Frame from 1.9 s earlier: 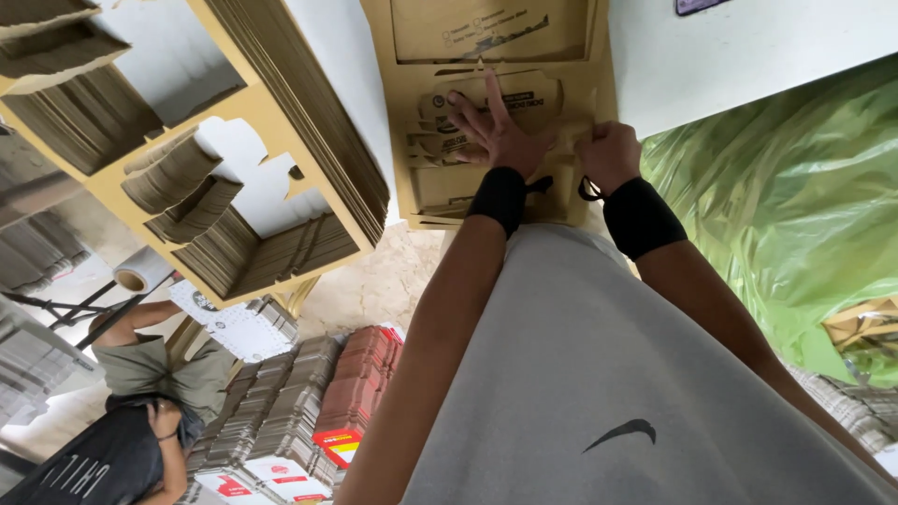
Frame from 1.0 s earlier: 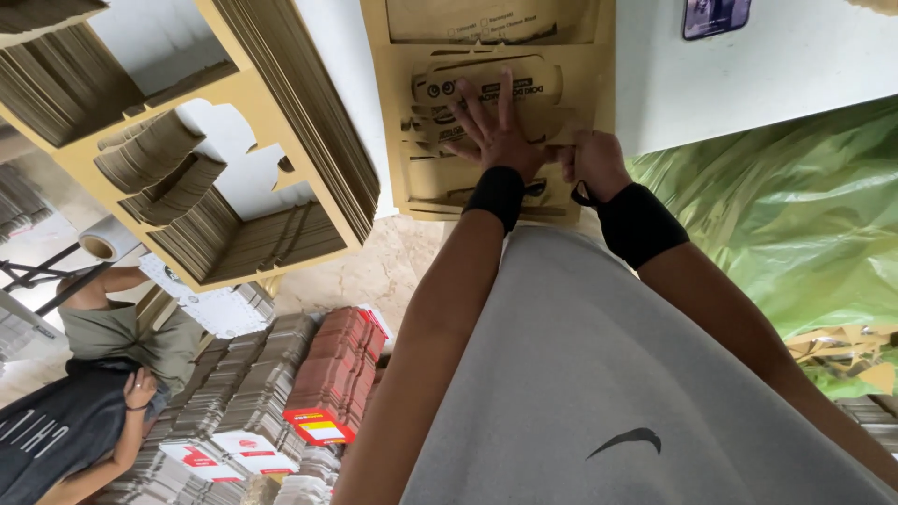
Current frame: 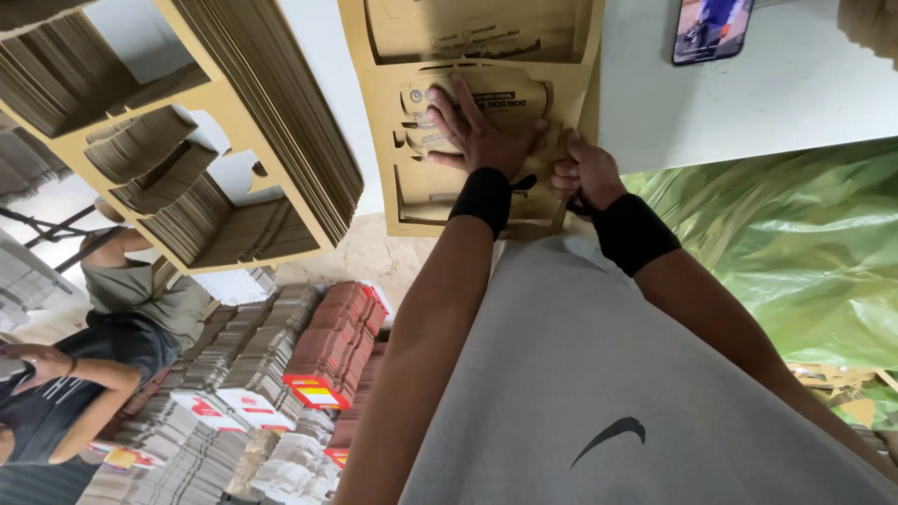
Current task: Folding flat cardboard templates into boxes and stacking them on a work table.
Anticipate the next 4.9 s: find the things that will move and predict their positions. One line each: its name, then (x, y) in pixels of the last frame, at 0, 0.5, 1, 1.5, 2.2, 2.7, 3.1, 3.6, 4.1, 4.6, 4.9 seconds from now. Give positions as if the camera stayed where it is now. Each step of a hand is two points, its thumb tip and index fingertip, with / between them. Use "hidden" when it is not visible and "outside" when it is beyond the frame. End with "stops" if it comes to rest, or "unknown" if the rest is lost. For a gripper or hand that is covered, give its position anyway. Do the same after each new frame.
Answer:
brown cardboard cutout border frames: (474, 69) (477, 66) (478, 71) (480, 67) (483, 62) (479, 60) (475, 58) (476, 52) (473, 50) (454, 59) (464, 61)
left hand: (546, 126)/(449, 80) (551, 127)/(452, 79) (551, 134)/(452, 82) (545, 134)/(453, 77) (550, 130)/(454, 72) (530, 131)/(455, 79) (514, 152)/(456, 78) (526, 142)/(458, 78) (529, 137)/(456, 74) (531, 126)/(460, 68) (405, 95)/(407, 63)
right hand: (570, 130)/(579, 155) (573, 131)/(583, 164) (569, 137)/(571, 151) (572, 139)/(576, 176) (570, 108)/(595, 109) (538, 125)/(551, 121) (566, 104)/(533, 132) (560, 92)/(554, 116) (553, 99)/(547, 117) (543, 89)/(546, 109) (555, 92)/(550, 113)

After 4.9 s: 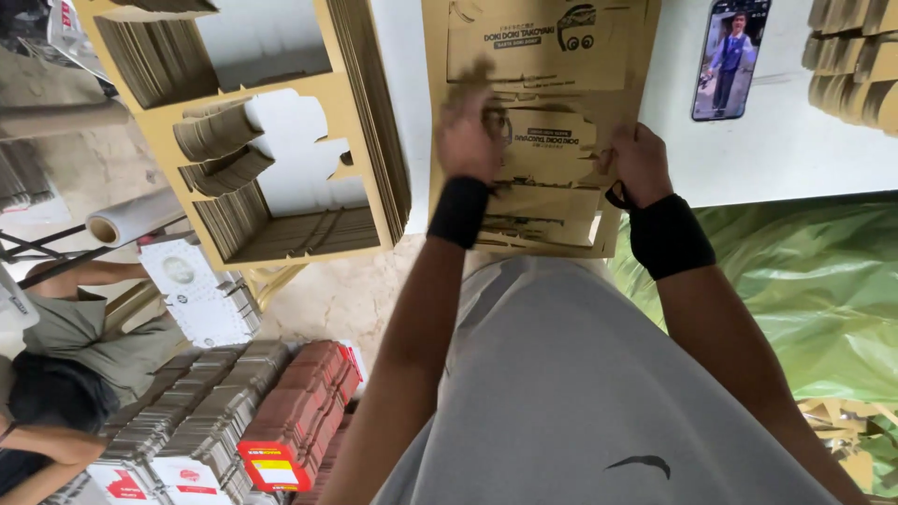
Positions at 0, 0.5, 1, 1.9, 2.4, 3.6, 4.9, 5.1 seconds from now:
brown cardboard cutout border frames: (540, 97) (536, 94) (539, 106) (538, 114) (535, 115) (581, 187) (333, 117) (142, 210)
left hand: (484, 120)/(493, 92) (470, 87)/(476, 79) (478, 128)/(485, 89) (472, 131)/(472, 108) (454, 123)/(444, 89) (519, 236)/(529, 224) unknown
right hand: (616, 126)/(610, 144) (610, 123)/(606, 145) (615, 133)/(608, 154) (620, 143)/(605, 148) (628, 141)/(609, 148) (630, 183)/(655, 139) (536, 113)/(562, 63) (346, 174)/(345, 118)

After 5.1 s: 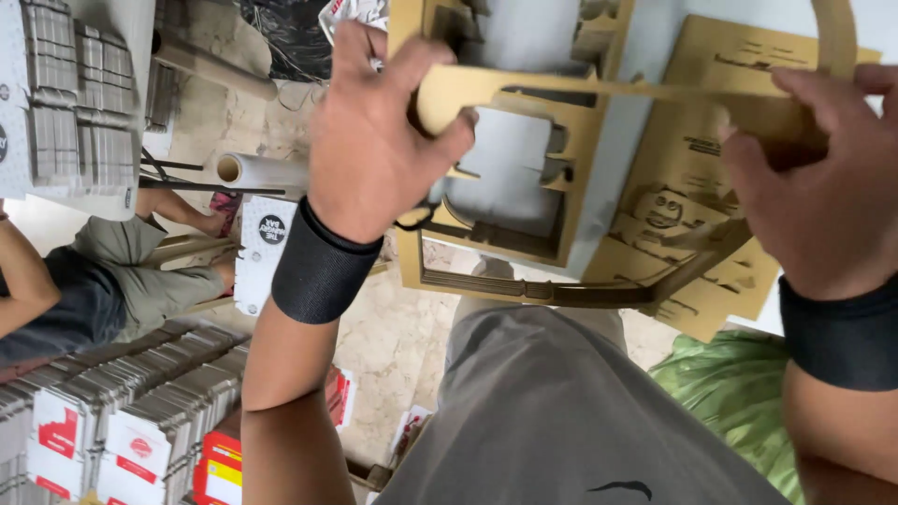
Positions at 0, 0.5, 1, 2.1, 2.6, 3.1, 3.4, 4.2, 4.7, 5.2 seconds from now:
brown cardboard cutout border frames: (617, 87) (510, 34) (499, 98) (501, 91) stops
bunch of printed brown box templates: (676, 252) (676, 252) (676, 252) (676, 252) (676, 252) (694, 249) (694, 249) (687, 252) stops
left hand: (468, 113)/(439, 63) (384, 51)/outside (433, 112)/(432, 85) (441, 124)/(411, 67) (591, 256)/(597, 236) (624, 278)/(607, 243) (625, 269)/(594, 248) (636, 254)/(621, 249) (623, 251)/(609, 250) (622, 251)/(607, 249)
right hand: (739, 124)/(785, 78) (625, 84)/(670, 30) (554, 120)/(572, 97) (642, 152)/(653, 144) (707, 324)/(720, 323) (734, 316)/(761, 313) (739, 316)/(763, 303) (733, 312)/(750, 298) (751, 272)/(749, 267) (760, 267)/(759, 266)

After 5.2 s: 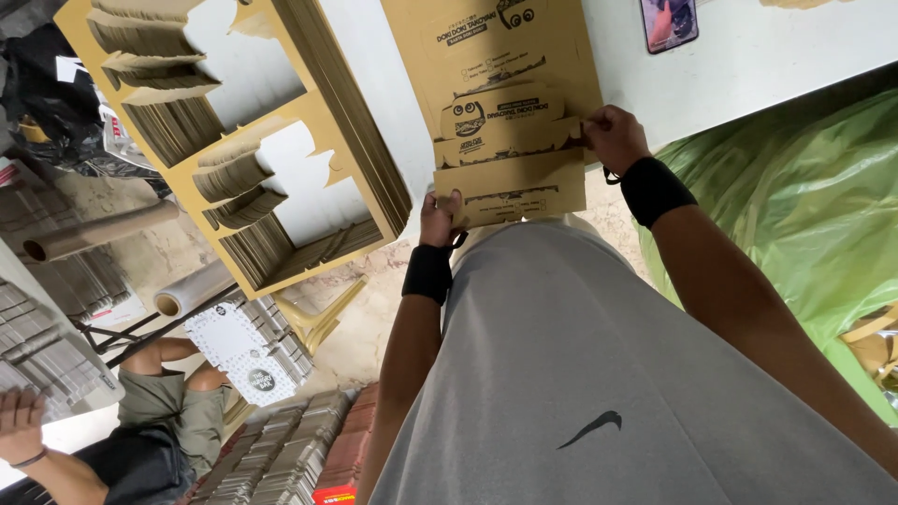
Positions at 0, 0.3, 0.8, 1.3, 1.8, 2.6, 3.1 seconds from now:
bunch of printed brown box templates: (508, 154) (507, 154) (511, 150) (526, 139) (558, 132) (601, 174) (571, 183)
left hand: (457, 189)/(449, 193) (457, 188)/(449, 191) (462, 185)/(455, 190) (459, 187)/(456, 190) (459, 193)/(454, 190) (515, 177)/(504, 134) (583, 233)/(548, 141)
right hand: (585, 125)/(587, 123) (577, 137)/(583, 124) (593, 115)/(589, 116) (633, 105)/(621, 107) (777, 101)/(772, 105) (722, 151)/(722, 148) (648, 183)/(635, 186)

